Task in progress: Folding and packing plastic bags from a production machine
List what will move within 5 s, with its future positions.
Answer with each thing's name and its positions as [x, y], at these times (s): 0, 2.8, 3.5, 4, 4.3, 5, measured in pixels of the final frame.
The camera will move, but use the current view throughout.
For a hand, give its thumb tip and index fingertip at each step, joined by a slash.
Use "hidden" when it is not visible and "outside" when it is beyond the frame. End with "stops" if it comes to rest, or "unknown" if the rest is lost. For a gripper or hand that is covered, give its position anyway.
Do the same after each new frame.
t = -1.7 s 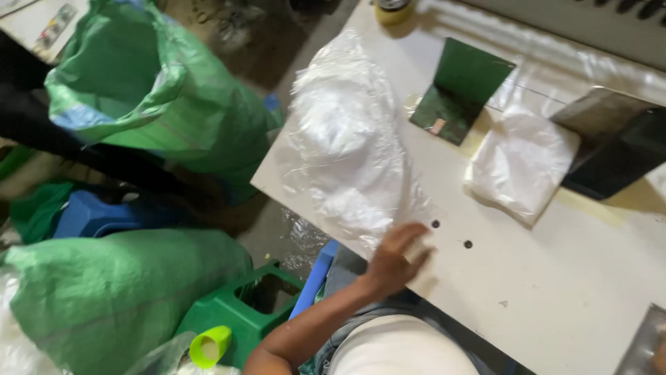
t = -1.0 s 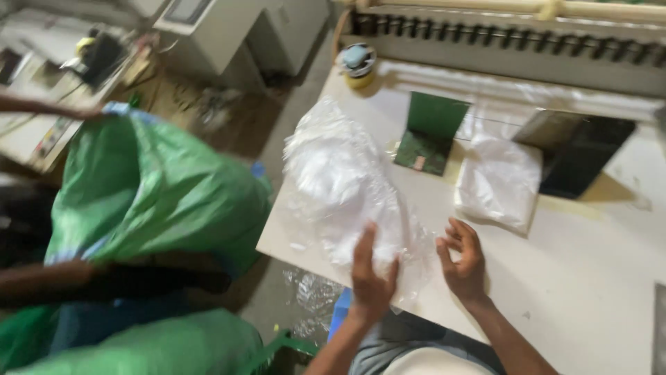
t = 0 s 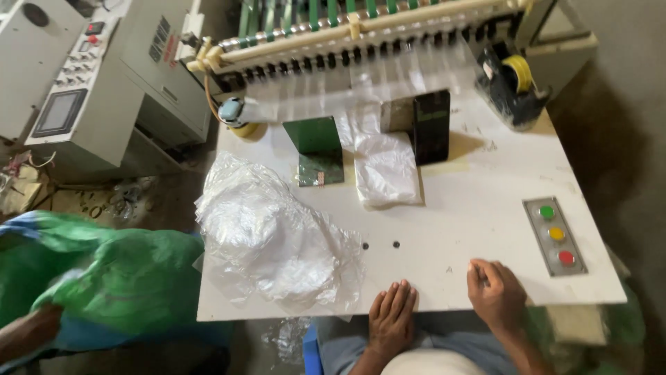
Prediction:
left hand: [406, 312]/[415, 290] [418, 362]/[433, 330] [428, 291]/[412, 262] [423, 275]/[406, 248] [419, 276]/[406, 249] [419, 278]/[404, 253]
right hand: [476, 265]/[472, 265] [477, 263]/[474, 262] [454, 277]/[463, 248] [429, 274]/[438, 248] [434, 274]/[460, 249] [430, 278]/[434, 250]

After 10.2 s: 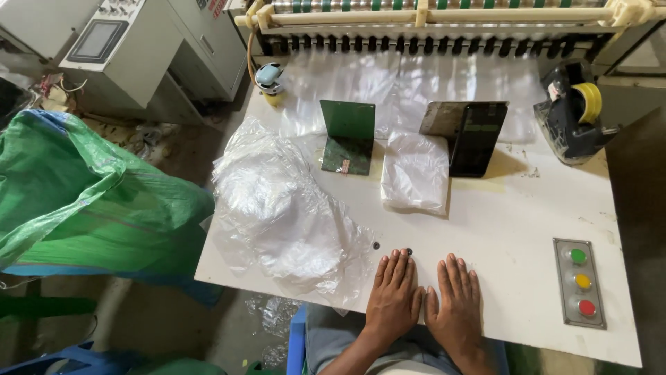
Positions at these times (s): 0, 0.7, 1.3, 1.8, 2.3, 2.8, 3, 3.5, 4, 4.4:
left hand: [422, 288]/[412, 259] [423, 287]/[413, 258] [422, 288]/[413, 259] [423, 288]/[413, 258] [423, 289]/[413, 259] [421, 289]/[412, 260] [421, 290]/[411, 260] [349, 186]/[340, 176] [288, 98]/[305, 129] [287, 92]/[308, 99]
right hand: [431, 290]/[441, 262] [431, 290]/[441, 263] [430, 290]/[441, 263] [431, 290]/[441, 263] [444, 258]/[449, 242] [514, 187]/[512, 181] [526, 172]/[524, 165] stops

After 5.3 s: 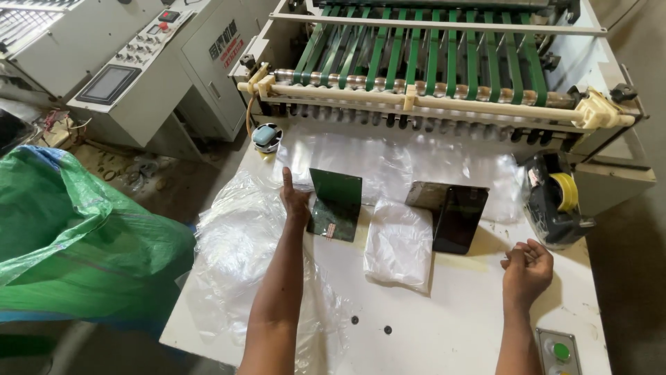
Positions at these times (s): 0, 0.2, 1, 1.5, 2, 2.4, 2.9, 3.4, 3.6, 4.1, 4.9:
left hand: [285, 169]/[299, 171] [286, 168]/[301, 178] [287, 167]/[301, 177] [288, 159]/[302, 174] [282, 172]/[296, 183] [281, 162]/[292, 173] [282, 170]/[292, 195] [282, 171]/[294, 192] [282, 171]/[292, 193] [285, 169]/[293, 195] [283, 171]/[300, 194]
right hand: [518, 250]/[528, 243] [515, 247]/[526, 239] [514, 247]/[524, 239] [512, 247]/[520, 240] [512, 247]/[520, 239] [511, 248]/[519, 240] [548, 252]/[571, 245] [532, 250]/[561, 238] [529, 249]/[557, 234] [521, 246]/[539, 230] [481, 252]/[504, 222]

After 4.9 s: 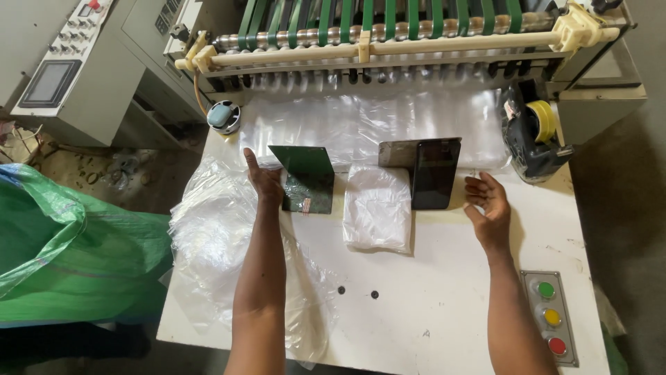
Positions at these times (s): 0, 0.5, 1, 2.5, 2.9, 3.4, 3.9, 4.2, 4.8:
stack of clear plastic bags: [299, 130] [299, 130] [299, 130] [299, 130] [299, 130] [299, 130] [299, 130] [294, 125] [229, 117]
stack of clear plastic bags: [432, 128] [432, 128] [432, 128] [432, 128] [432, 128] [432, 128] [432, 128] [437, 123] [468, 117]
left hand: [245, 152]/[269, 173] [248, 153]/[269, 165] [242, 148]/[268, 165] [245, 151]/[270, 170] [246, 150]/[268, 161] [245, 154]/[269, 167] [233, 143]/[255, 161] [240, 129]/[253, 149] [254, 128]/[244, 134]
right hand: [462, 206]/[483, 171] [433, 200]/[449, 169] [479, 176]/[458, 166] [475, 176]/[453, 174] [455, 185]/[453, 178] [468, 190]/[474, 172] [537, 153]/[515, 157] [531, 113]/[500, 123] [475, 137]/[502, 128]

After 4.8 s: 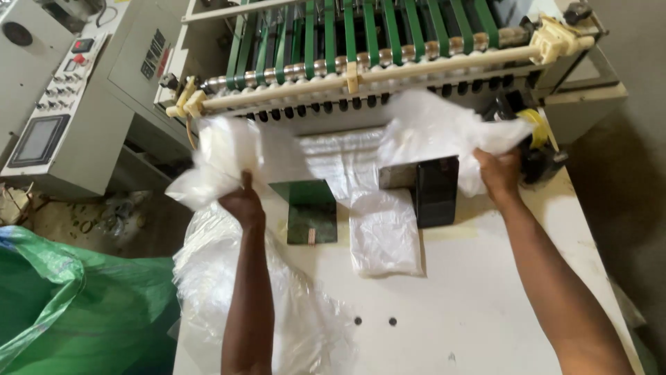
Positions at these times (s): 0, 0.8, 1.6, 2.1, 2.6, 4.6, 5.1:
stack of clear plastic bags: [224, 161] [407, 349] outside outside outside [470, 368] [465, 374]
stack of clear plastic bags: [458, 133] [523, 265] stops
left hand: [249, 168]/[239, 174] [391, 369]/[380, 337] outside outside outside outside [271, 337]/[260, 340]
right hand: [467, 150]/[492, 139] [430, 346]/[424, 319] outside [500, 367]/[465, 339] [451, 180]/[459, 173] [472, 369]/[447, 352] outside/[456, 368]

